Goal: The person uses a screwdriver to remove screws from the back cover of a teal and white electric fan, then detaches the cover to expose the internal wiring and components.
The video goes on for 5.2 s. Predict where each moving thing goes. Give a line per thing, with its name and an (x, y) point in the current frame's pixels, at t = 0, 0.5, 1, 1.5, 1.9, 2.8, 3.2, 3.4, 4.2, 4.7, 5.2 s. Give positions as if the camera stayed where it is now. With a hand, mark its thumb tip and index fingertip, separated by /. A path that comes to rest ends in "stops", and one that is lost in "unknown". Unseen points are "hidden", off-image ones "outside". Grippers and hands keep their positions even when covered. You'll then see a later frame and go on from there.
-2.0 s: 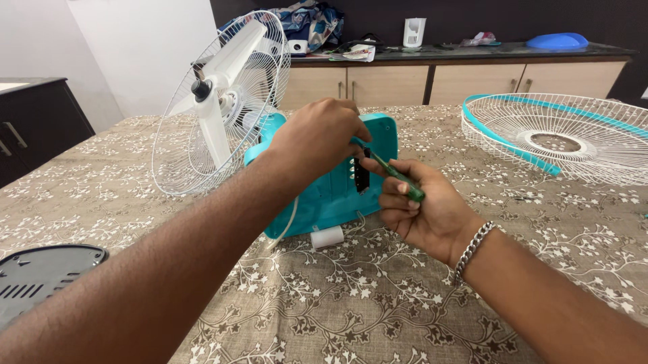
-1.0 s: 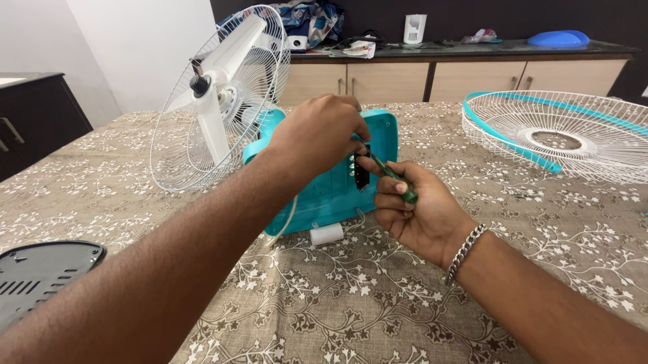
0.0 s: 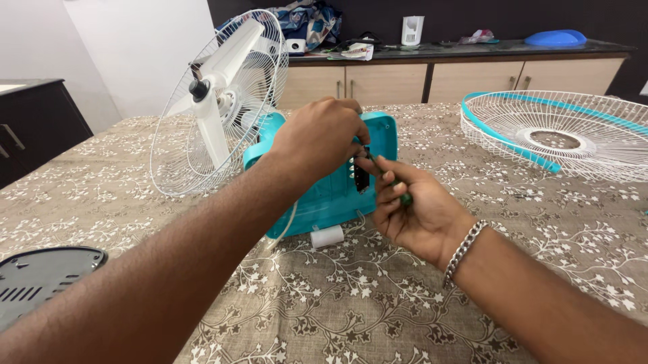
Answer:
green-handled screwdriver: (388, 176) (389, 171) (375, 159) (372, 155) (375, 158) (383, 167) (390, 164) (390, 163) (389, 166) stops
right hand: (384, 158)/(363, 163) (385, 158)/(365, 163) (381, 159)/(376, 181) (372, 153)/(367, 173) (370, 152)/(389, 181) (387, 159)/(371, 170) (398, 156)/(387, 161) (397, 158)/(394, 165) (393, 161)/(386, 168) (393, 159)/(380, 172) (394, 164)/(366, 178)

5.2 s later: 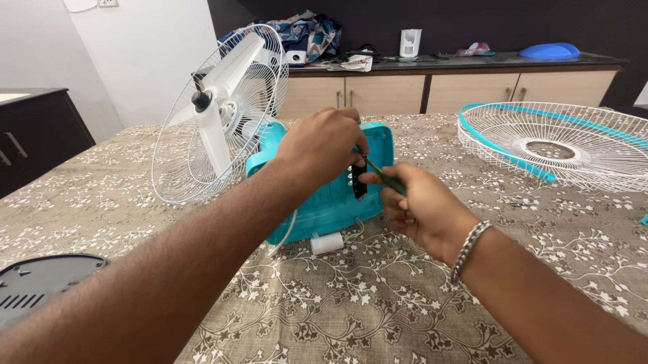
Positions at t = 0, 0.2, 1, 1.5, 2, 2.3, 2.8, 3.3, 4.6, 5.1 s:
green-handled screwdriver: (385, 176) (387, 174) (373, 169) (372, 166) (385, 172) (379, 166) (378, 171) (380, 172) (374, 168) (371, 165)
right hand: (391, 171)/(364, 185) (393, 169)/(373, 173) (378, 172)/(374, 192) (379, 164)/(370, 187) (397, 166)/(375, 169) (383, 169)/(375, 185) (377, 178)/(381, 192) (376, 179)/(380, 194) (379, 175)/(371, 186) (380, 168)/(366, 185)

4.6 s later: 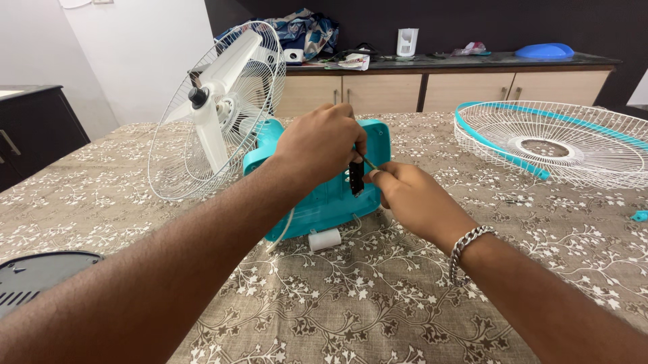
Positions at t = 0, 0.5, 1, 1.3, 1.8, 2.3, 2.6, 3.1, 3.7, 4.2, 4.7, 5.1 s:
green-handled screwdriver: (372, 166) (369, 163) (383, 169) (387, 167) (380, 172) (387, 175) (384, 180) (378, 169) (387, 171) (373, 174) (388, 164) (386, 178)
right hand: (377, 173)/(369, 184) (378, 165)/(363, 183) (389, 160)/(359, 162) (391, 159)/(356, 160) (377, 164)/(375, 189) (390, 162)/(364, 181) (381, 163)/(378, 174) (377, 175)/(384, 193) (392, 161)/(366, 165) (374, 179)/(379, 192) (386, 156)/(363, 165) (383, 164)/(364, 186)

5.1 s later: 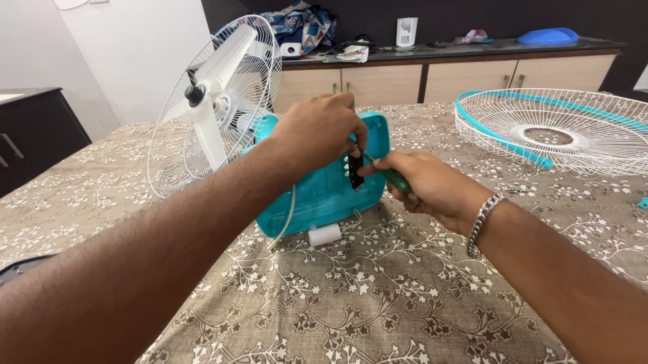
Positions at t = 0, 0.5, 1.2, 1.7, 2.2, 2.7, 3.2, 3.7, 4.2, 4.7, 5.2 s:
green-handled screwdriver: (385, 171) (379, 176) (378, 173) (382, 173) (386, 168) (390, 175) (388, 174) (387, 175) (388, 171) (391, 167) (398, 167)
right hand: (381, 156)/(363, 179) (386, 158)/(354, 180) (385, 155)/(354, 177) (379, 163)/(369, 177) (382, 152)/(370, 170) (380, 164)/(377, 165) (378, 160)/(374, 164) (379, 161)/(376, 167) (382, 159)/(385, 166) (377, 171)/(390, 160) (392, 170)/(390, 171)

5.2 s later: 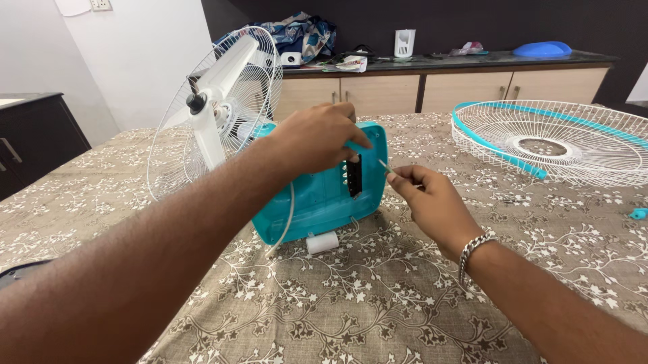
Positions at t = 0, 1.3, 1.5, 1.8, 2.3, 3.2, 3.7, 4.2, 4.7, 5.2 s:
green-handled screwdriver: (396, 175) (385, 163) (387, 161) (390, 164) (389, 172) (395, 137) (398, 143) (396, 148) (392, 149) (402, 118)
left hand: (356, 166)/(369, 150) (355, 165)/(363, 158) (353, 167)/(355, 157) (354, 169)/(352, 156) (357, 164)/(360, 158) (354, 162)/(355, 159) (355, 163)/(359, 163) (354, 166)/(351, 156) (356, 168)/(356, 161) (351, 149)/(347, 149)
right hand: (390, 178)/(389, 179) (380, 166)/(376, 172) (383, 164)/(379, 170) (383, 166)/(379, 171) (382, 174)/(373, 178) (378, 137)/(372, 152) (382, 145)/(376, 161) (380, 150)/(376, 165) (380, 149)/(372, 162) (392, 116)/(371, 126)

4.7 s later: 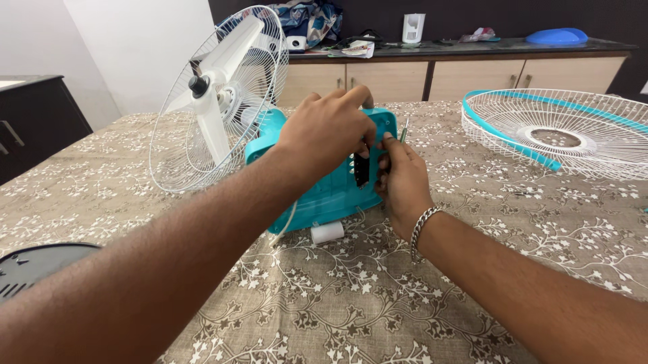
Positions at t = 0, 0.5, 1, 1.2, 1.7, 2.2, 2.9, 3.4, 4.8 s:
green-handled screwdriver: (403, 136) (417, 103) (414, 110) (409, 126) (406, 145) (402, 142) (378, 150) (357, 147) (298, 184)
left hand: (365, 156)/(366, 148) (361, 136)/(357, 135) (359, 141)/(351, 140) (366, 141)/(357, 130) (354, 146)/(359, 143) (360, 147)/(361, 142) (330, 154)/(334, 106) (289, 169)/(298, 149) (59, 259)/(66, 260)
right hand: (391, 137)/(382, 150) (407, 100)/(384, 111) (402, 109)/(385, 126) (391, 128)/(379, 140) (371, 145)/(373, 157) (368, 143)/(369, 151) (367, 154)/(370, 143) (307, 163)/(309, 164) (270, 207)/(283, 212)

